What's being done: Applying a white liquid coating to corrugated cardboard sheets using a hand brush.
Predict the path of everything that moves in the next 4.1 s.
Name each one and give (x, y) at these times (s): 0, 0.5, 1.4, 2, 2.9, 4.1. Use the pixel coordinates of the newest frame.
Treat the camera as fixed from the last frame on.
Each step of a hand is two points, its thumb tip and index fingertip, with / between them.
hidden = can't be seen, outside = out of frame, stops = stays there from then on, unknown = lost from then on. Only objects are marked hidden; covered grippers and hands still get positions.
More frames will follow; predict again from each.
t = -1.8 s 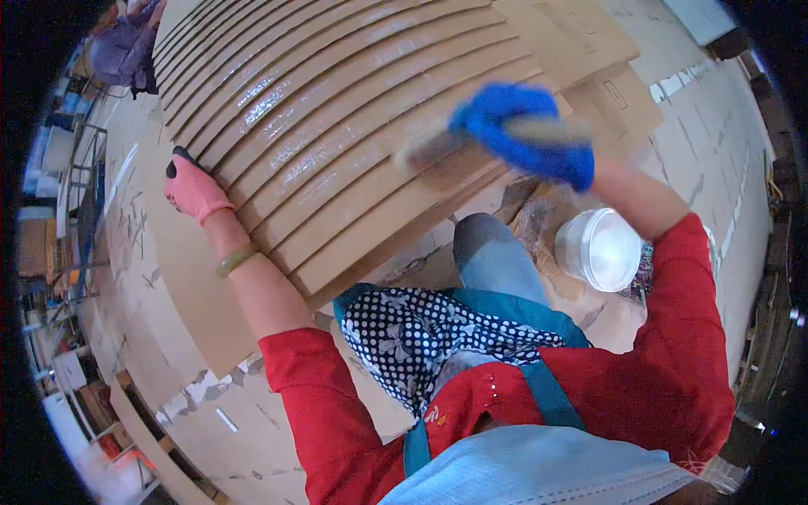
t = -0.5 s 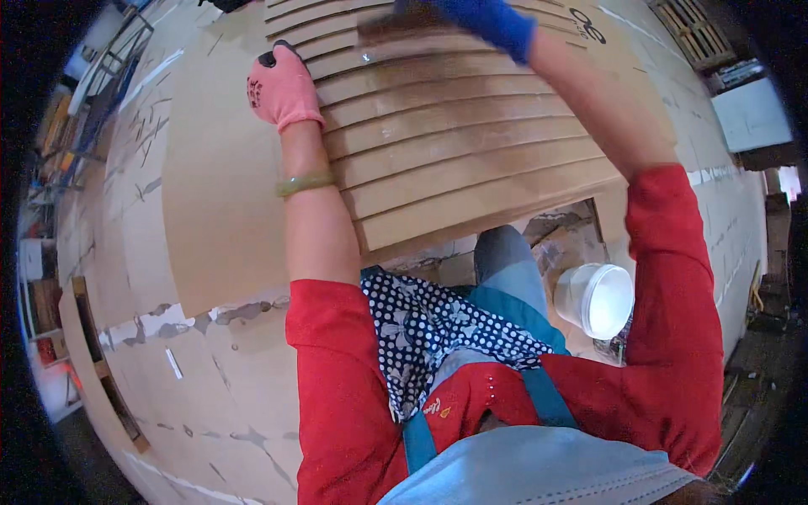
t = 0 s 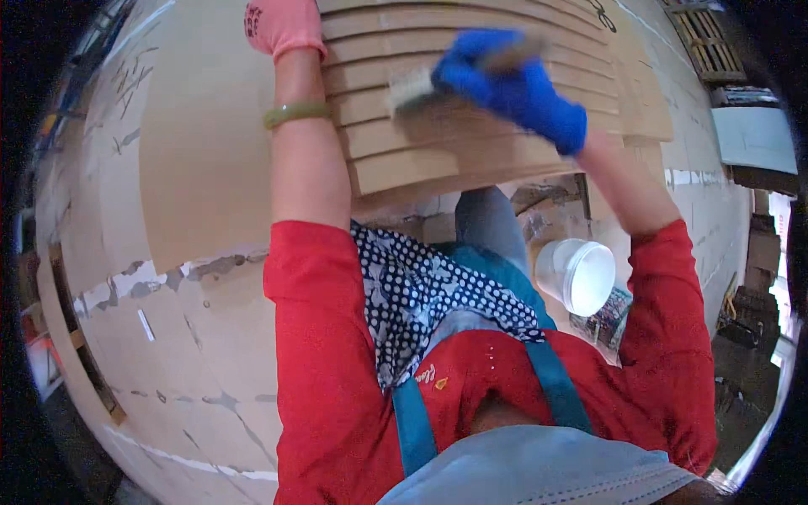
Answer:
wide wooden-handled brush: (461, 73) (530, 101) (484, 7) (571, 80) hidden (598, 39)
left hand: outside outside outside outside outside/(265, 2) outside
right hand: (444, 79)/(447, 74) (548, 110)/(537, 80) (504, 0)/(496, 2) (567, 55)/(560, 63) outside (615, 35)/(610, 48)

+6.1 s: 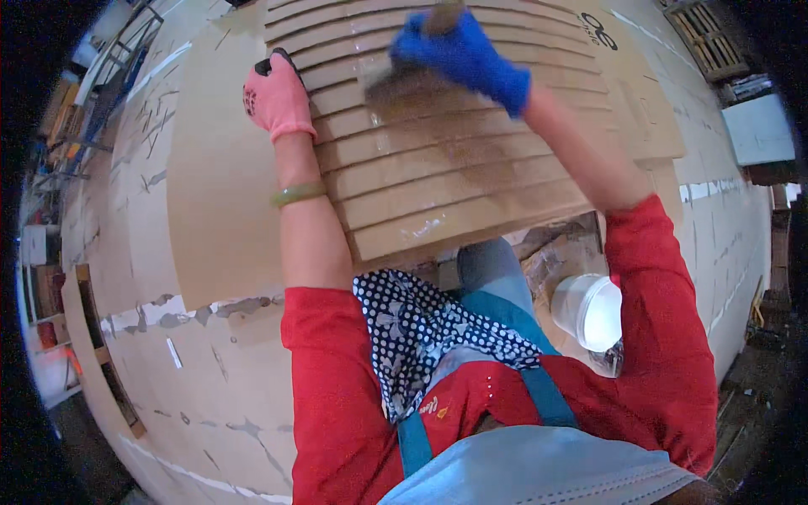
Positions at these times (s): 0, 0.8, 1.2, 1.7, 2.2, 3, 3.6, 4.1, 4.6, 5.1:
wide wooden-handled brush: (414, 66) (453, 244) (509, 194) (575, 100) (586, 214) (575, 217) (566, 219) (546, 211) (472, 224) (538, 247)
left hand: (285, 45)/(287, 62) (336, 87)/(281, 80) stops
right hand: (407, 35)/(415, 36) (462, 259)/(466, 256) (513, 216)/(510, 217) (611, 128)/(606, 125) (623, 232)/(624, 220) (587, 10)/(577, 12) (588, 235)/(591, 224) (563, 243)/(554, 223) (472, 286)/(468, 264) (588, 68)/(580, 64)

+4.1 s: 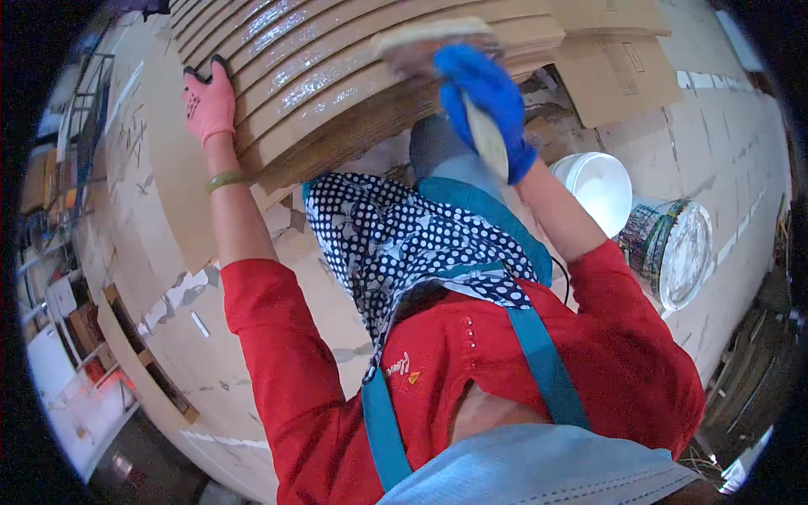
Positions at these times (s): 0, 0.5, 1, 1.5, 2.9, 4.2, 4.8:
wide wooden-handled brush: (454, 78) (373, 113) (467, 117) (542, 129) hidden (528, 146) (528, 146)
left hand: (217, 60)/(186, 74) (220, 60)/(189, 73) (220, 60)/(189, 71) (221, 60)/(190, 71) (204, 129)/(215, 118) (217, 135)/(228, 122) (220, 134)/(224, 124)
right hand: (455, 93)/(439, 78) (364, 162)/(349, 141) outside (546, 125)/(539, 120) (537, 104)/(534, 101) outside/(536, 4) outside/(537, 4)

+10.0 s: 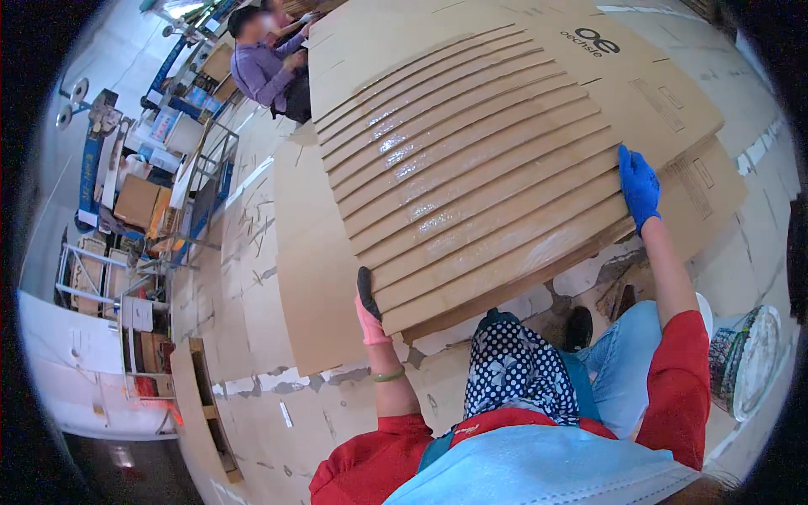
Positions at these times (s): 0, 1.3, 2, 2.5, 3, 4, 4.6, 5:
fanned stack of cardboard sheets: (461, 160) (461, 160) (461, 160) (461, 160) (461, 160) (473, 198) stops
left hand: (362, 280)/(361, 265) (363, 278)/(360, 261) (361, 270)/(372, 259) (352, 317)/(354, 304) (374, 314)/(369, 309) (348, 295)/(347, 298) (376, 313)/(374, 324) (348, 308)/(353, 301)

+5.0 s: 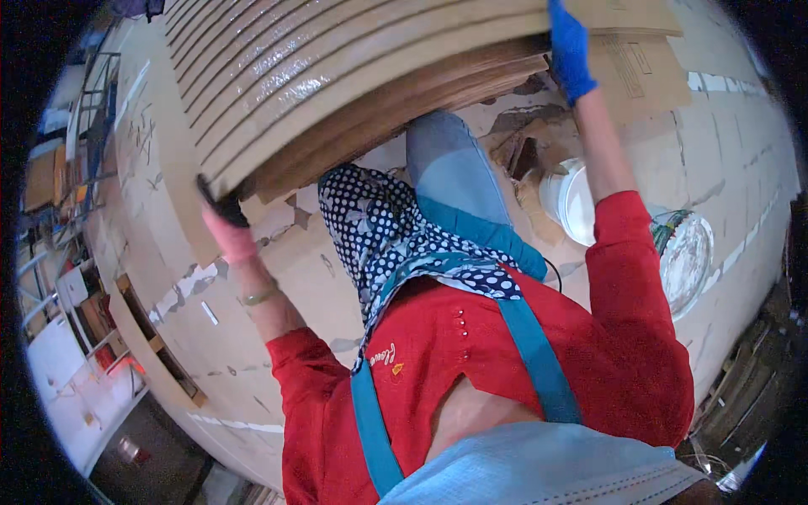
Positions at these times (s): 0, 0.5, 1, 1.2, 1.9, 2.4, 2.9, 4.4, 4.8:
fanned stack of cardboard sheets: (341, 38) (328, 42) (343, 32) (338, 37) (337, 57) (334, 50) (338, 46) (345, 45) (338, 44)
left hand: (199, 187)/(207, 177) (208, 174)/(210, 178) (237, 183)/(227, 200) (209, 178)/(215, 199) (214, 187)/(208, 180) (208, 173)/(210, 179) (230, 176)/(229, 192) (217, 137)/(227, 138) (218, 147)/(220, 150)
right hand: (546, 12)/(544, 4) (535, 7)/(540, 12) (536, 28)/(525, 16) (553, 12)/(543, 15) (538, 11)/(549, 7) (535, 7)/(538, 10) (546, 41)/(532, 21) outside (526, 1)/outside

